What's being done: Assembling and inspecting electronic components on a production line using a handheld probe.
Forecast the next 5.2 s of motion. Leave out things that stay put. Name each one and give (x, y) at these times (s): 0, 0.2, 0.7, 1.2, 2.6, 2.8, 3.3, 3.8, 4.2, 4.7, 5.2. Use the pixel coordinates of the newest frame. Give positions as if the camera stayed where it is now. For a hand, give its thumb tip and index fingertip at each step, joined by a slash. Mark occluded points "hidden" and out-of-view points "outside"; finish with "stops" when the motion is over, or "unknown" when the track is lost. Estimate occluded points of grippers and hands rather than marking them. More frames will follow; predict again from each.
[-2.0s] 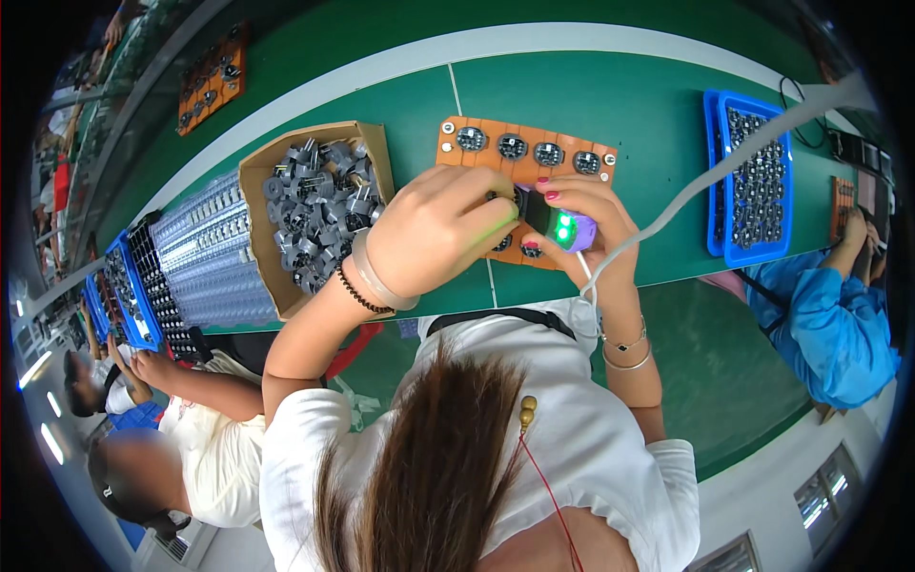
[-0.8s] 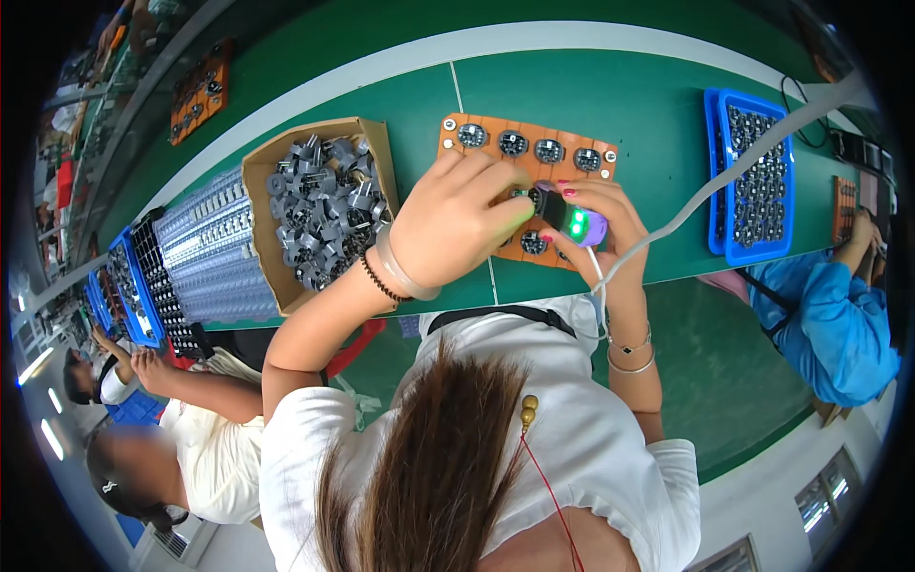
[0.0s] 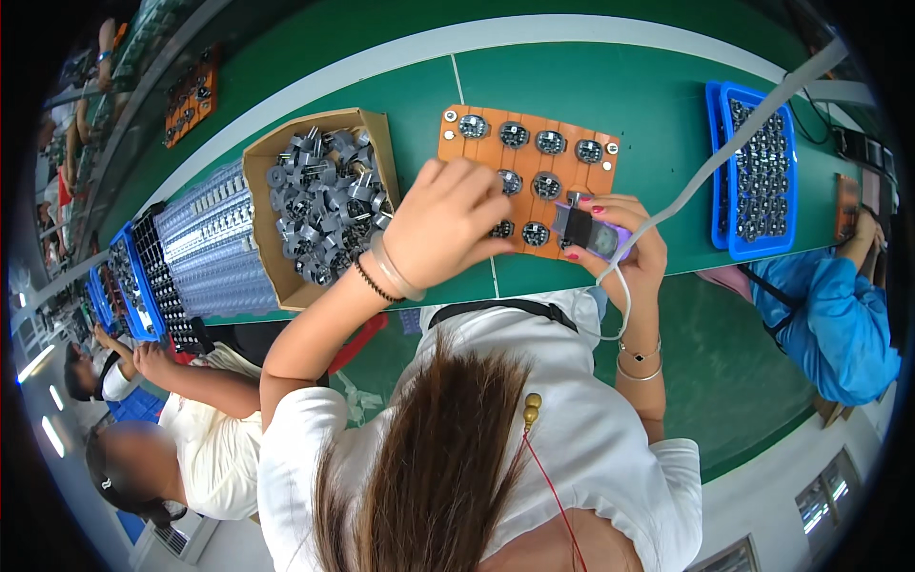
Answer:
purple handheld tester with white cable: (595, 235) (583, 250) (569, 253) (594, 246) (548, 256) (557, 256) (647, 227) (750, 289) (756, 269) (748, 270) (746, 264)
orange fixture tray: (528, 182) (528, 182) (528, 182) (528, 182) (528, 182) (528, 182) (528, 182) (514, 182) (517, 91) outside outside
grey plug circuit module: (546, 186) (546, 186) (546, 186) (546, 186) (546, 186) (546, 186) (546, 186) (540, 186) (553, 91) outside hidden
grey plug circuit module: (509, 182) (504, 183) (504, 183) (504, 183) (504, 183) (504, 183) (504, 183) (499, 180) (515, 93) outside hidden
grey plug circuit module: (502, 229) (508, 229) (528, 232) hidden hidden hidden (495, 229) (492, 229) (506, 137) (505, 10) hidden
grey plug circuit module: (535, 233) (535, 233) (534, 233) (533, 232) hidden hidden (529, 233) (522, 231) (541, 136) (537, 7) hidden
grey plug circuit module: hidden hidden hidden hidden (496, 228) (515, 232) (463, 224) hidden hidden hidden hidden
left hand: (495, 238)/(493, 215) (494, 248)/(494, 238) (508, 253)/(510, 240) (517, 250)/(519, 238) (479, 254)/(479, 249) (501, 266)/(502, 249) (460, 241)/(457, 231) (498, 254)/(526, 175) (515, 165)/(523, 70) (522, 39)/outside outside
right hand: (562, 254)/(595, 212) (552, 265)/(579, 226) (541, 268)/(568, 232) (568, 262)/(598, 226) (522, 278)/(544, 234) (520, 279)/(545, 236) (612, 234)/(658, 206) (749, 270)/(758, 262) (748, 241)/(751, 248) (739, 246)/(749, 250) (737, 244)/(750, 247)

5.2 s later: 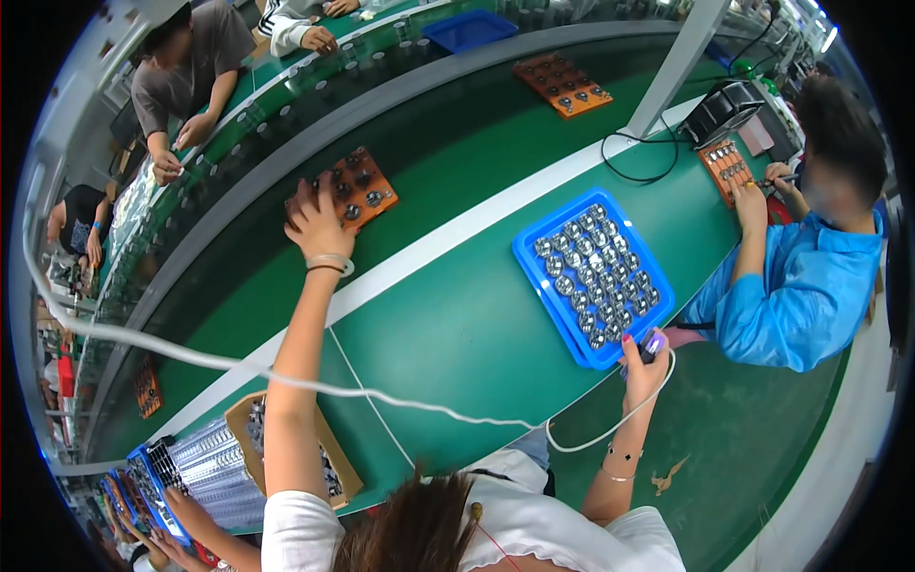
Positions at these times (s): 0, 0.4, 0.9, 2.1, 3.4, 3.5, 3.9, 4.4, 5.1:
purple handheld tester with white cable: (649, 345) (663, 375) (657, 379) (487, 364) (517, 370) (516, 385) (515, 395) (516, 421) (628, 346)
orange fixture tray: (347, 192) (267, 285) stops
orange fixture tray: (562, 84) (562, 84) (546, 97) (432, 302) (422, 348) (418, 386) (411, 411) (411, 413) (568, 304)
left hand: (360, 223)/(332, 174) (557, 142)/(550, 130) (536, 134)/(532, 123) (446, 355)/(433, 342) (401, 295)/(402, 282) (396, 336)/(394, 320) (386, 394)/(377, 368) (369, 429)/(348, 401) (378, 252)/(384, 212)
right hand: (628, 338)/(648, 326) (642, 362)/(658, 351) (638, 368)/(656, 357) (465, 374)/(474, 355) (497, 376)/(505, 361) (492, 390)/(502, 376) (493, 404)/(496, 390) (491, 430)/(500, 415) (582, 354)/(613, 331)

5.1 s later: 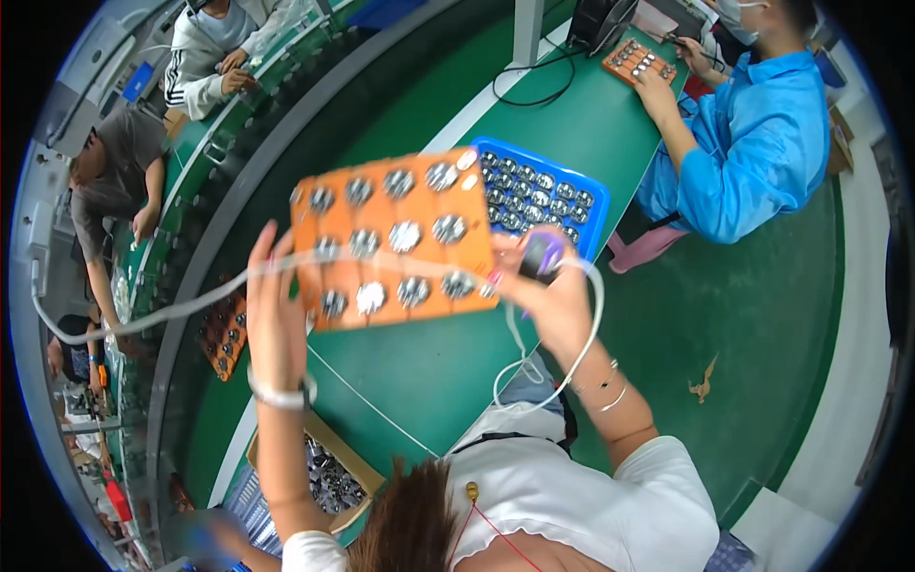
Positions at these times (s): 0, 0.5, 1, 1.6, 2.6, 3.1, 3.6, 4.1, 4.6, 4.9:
purple handheld tester with white cable: (540, 256) (603, 150) (574, 149) (602, 162) (442, 332) (443, 345) (435, 317) (415, 333) (440, 312) (438, 317)
orange fixture tray: (390, 237) (517, 114) (499, 118) (508, 122) (594, 93) stops
orange fixture tray: (638, 64) (638, 64) (638, 64) (579, 96) (344, 337) (357, 388) stops
grey plug circuit module: hidden hidden hidden hidden (389, 283) (385, 331) (391, 330) (378, 341) (382, 339) (386, 340)
grey plug circuit module: hidden hidden hidden hidden (365, 283) (370, 338) hidden hidden hidden hidden
grey plug circuit module: hidden hidden hidden hidden (295, 312) (296, 349) (298, 383) stops
grey plug circuit module: hidden hidden hidden hidden (365, 324) (378, 373) hidden hidden hidden hidden
grey plug circuit module: hidden hidden hidden hidden (384, 328) (390, 369) stops
grey plug circuit module: hidden hidden hidden hidden (387, 368) (401, 401) stops
grey plug circuit module: hidden hidden hidden hidden (358, 369) (380, 410) stops
grey plug circuit module: hidden hidden hidden hidden (331, 372) (359, 418) stops
grey plug circuit module: hidden hidden hidden hidden (305, 374) (339, 426) stops
left hand: (274, 261)/(277, 228) (457, 75)/(458, 79) (452, 78)/(451, 83) (492, 85)/(488, 82) (330, 374)/(350, 363) (374, 349)/(365, 333) (393, 343)/(398, 331) (381, 356)/(380, 353) (382, 349)/(384, 347) (389, 350)/(386, 349)
right hand: (494, 281)/(519, 248) (574, 147)/(585, 137) (550, 153)/(557, 143) (598, 140)/(594, 132) (422, 343)/(417, 323) (438, 367)/(437, 357) (424, 331)/(424, 305) (414, 358)/(402, 323) (434, 330)/(432, 295) (435, 335)/(431, 300)

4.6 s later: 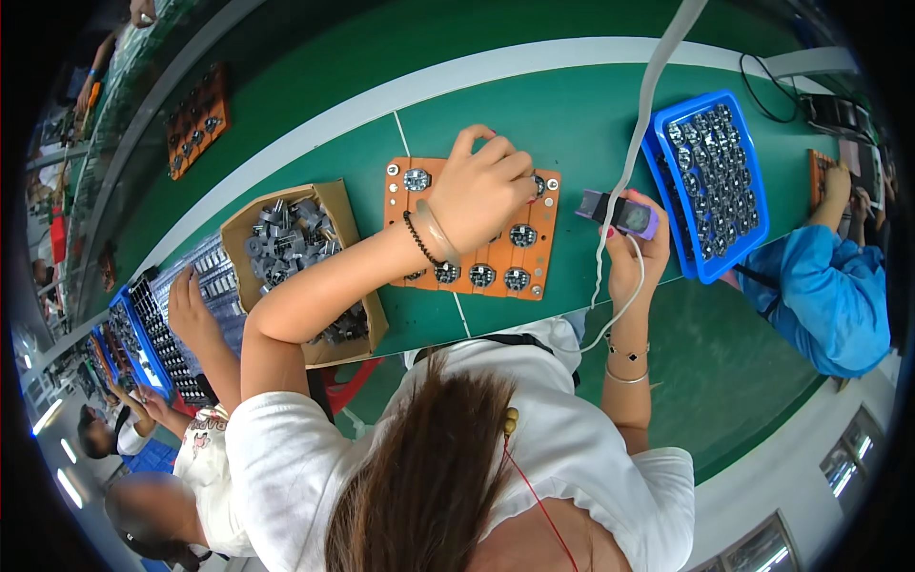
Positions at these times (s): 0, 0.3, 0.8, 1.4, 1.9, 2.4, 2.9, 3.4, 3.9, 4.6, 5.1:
purple handheld tester with white cable: (623, 214) (617, 217) (603, 220) (571, 221) (606, 211) (602, 217) (554, 220) (551, 224) (563, 214) (559, 217) (534, 234)
grey plug circuit module: hidden hidden (496, 183) (526, 200) (503, 187) (493, 183) stops
grey plug circuit module: hidden hidden hidden hidden hidden (463, 182) (497, 195) (505, 205) (465, 179) (451, 179) (451, 179)
grey plug circuit module: (417, 179) (417, 179) (417, 179) (417, 179) (417, 179) (417, 179) (417, 179) (417, 179) (420, 177) (424, 175) (486, 224)
left hand: (517, 193)/(521, 194) (520, 199)/(518, 196) (495, 198)/(494, 188) (512, 218)/(516, 210) (489, 204)/(496, 199) (478, 196)/(480, 187) (476, 218)/(482, 209) (480, 233)/(495, 218) (454, 206)/(463, 195) (417, 194)/(420, 187) (476, 242)/(481, 217)
right hand: (601, 225)/(629, 191) (596, 229)/(623, 194) (578, 236)/(606, 197) (544, 237)/(570, 194) (580, 226)/(608, 190) (574, 232)/(609, 195) (525, 240)/(553, 196) (521, 246)/(551, 199) (530, 237)/(562, 194) (530, 239)/(560, 195) (505, 255)/(527, 210)

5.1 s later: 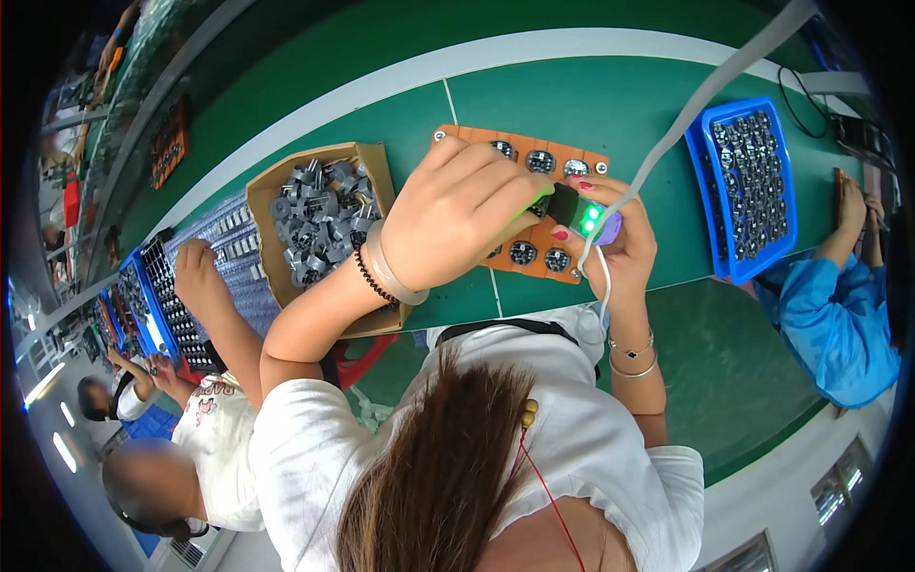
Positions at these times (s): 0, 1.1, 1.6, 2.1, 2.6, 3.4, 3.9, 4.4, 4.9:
purple handheld tester with white cable: (583, 216) (549, 229) (570, 229) (576, 234) (567, 239) (593, 238) (644, 232) (620, 238) (652, 245)
grey plug circuit module: (542, 199) (463, 149) stops
grey plug circuit module: hidden (484, 200) (472, 197) hidden hidden (457, 186) stops
grey plug circuit module: (498, 201) (498, 201) (498, 201) (498, 200) (531, 217) hidden hidden hidden hidden
grey plug circuit module: (533, 207) (533, 207) (533, 207) (533, 207) (541, 212) (554, 221) (537, 208) hidden hidden
grey plug circuit module: (567, 215) (567, 215) (567, 215) (567, 215) (567, 215) (567, 215) (567, 215) (589, 226) (572, 214)
left hand: (526, 218)/(535, 192) (466, 222)/(464, 214) (460, 219)/(464, 212) (487, 215)/(486, 205) (512, 236)/(521, 229) (535, 236)/(540, 230) (527, 216)/(533, 212) (569, 239)/(567, 236) (556, 233)/(558, 225)
right hand: (552, 234)/(578, 190) (528, 253)/(544, 208) (540, 253)/(569, 209) (559, 252)/(582, 212) (545, 253)/(561, 215) (577, 250)/(592, 215) (619, 243)/(651, 211) (607, 252)/(617, 218) (629, 256)/(662, 223)

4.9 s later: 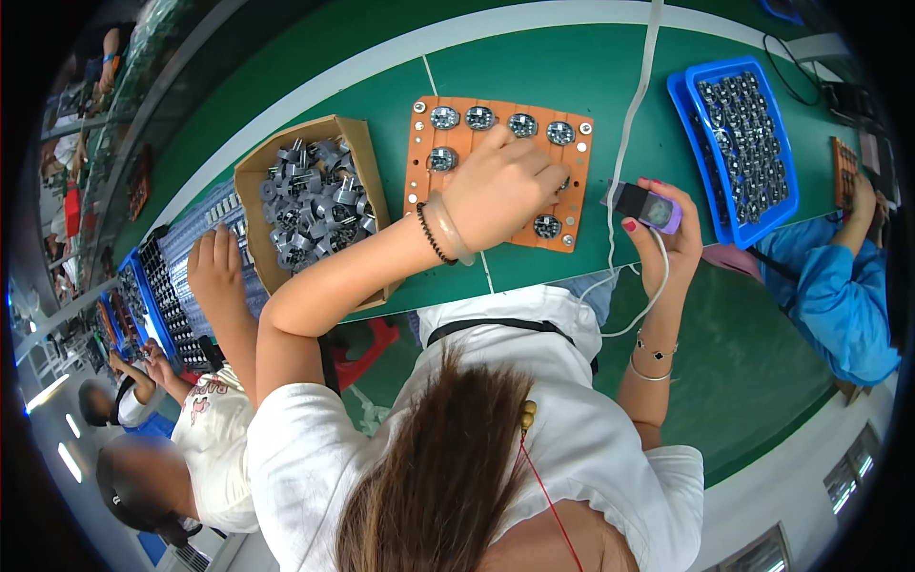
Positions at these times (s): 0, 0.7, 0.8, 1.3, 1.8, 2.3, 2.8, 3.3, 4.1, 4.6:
purple handheld tester with white cable: (648, 207) (613, 243) (613, 243) (675, 229) (581, 258) (576, 244) (581, 253) (548, 261) (533, 249) (525, 254)
grey plug circuit module: (546, 226) (574, 222) (574, 223) (553, 232) (545, 231) (545, 231) (545, 231) hidden hidden hidden
grey plug circuit module: hidden hidden hidden hidden hidden hidden (474, 220) (503, 240) (466, 218) (466, 218)
grey plug circuit module: (435, 212) (435, 212) (435, 212) (435, 212) hidden hidden hidden hidden (439, 216) (473, 234)
left hand: (545, 201)/(546, 192) (553, 241)/(551, 233) (553, 241)/(551, 235) (535, 244)/(536, 240) (498, 238)/(501, 229) (508, 252)/(506, 244) (470, 232)/(467, 226) (490, 262)/(494, 247) (426, 231)/(430, 227) (457, 256)/(461, 248)
right hand: (624, 221)/(655, 183) (588, 259)/(604, 218) (587, 259)/(605, 217) (655, 242)/(689, 207) (560, 278)/(581, 235) (556, 266)/(575, 227) (553, 270)/(583, 229) (526, 277)/(547, 234) (513, 270)/(532, 226) (504, 275)/(523, 233)

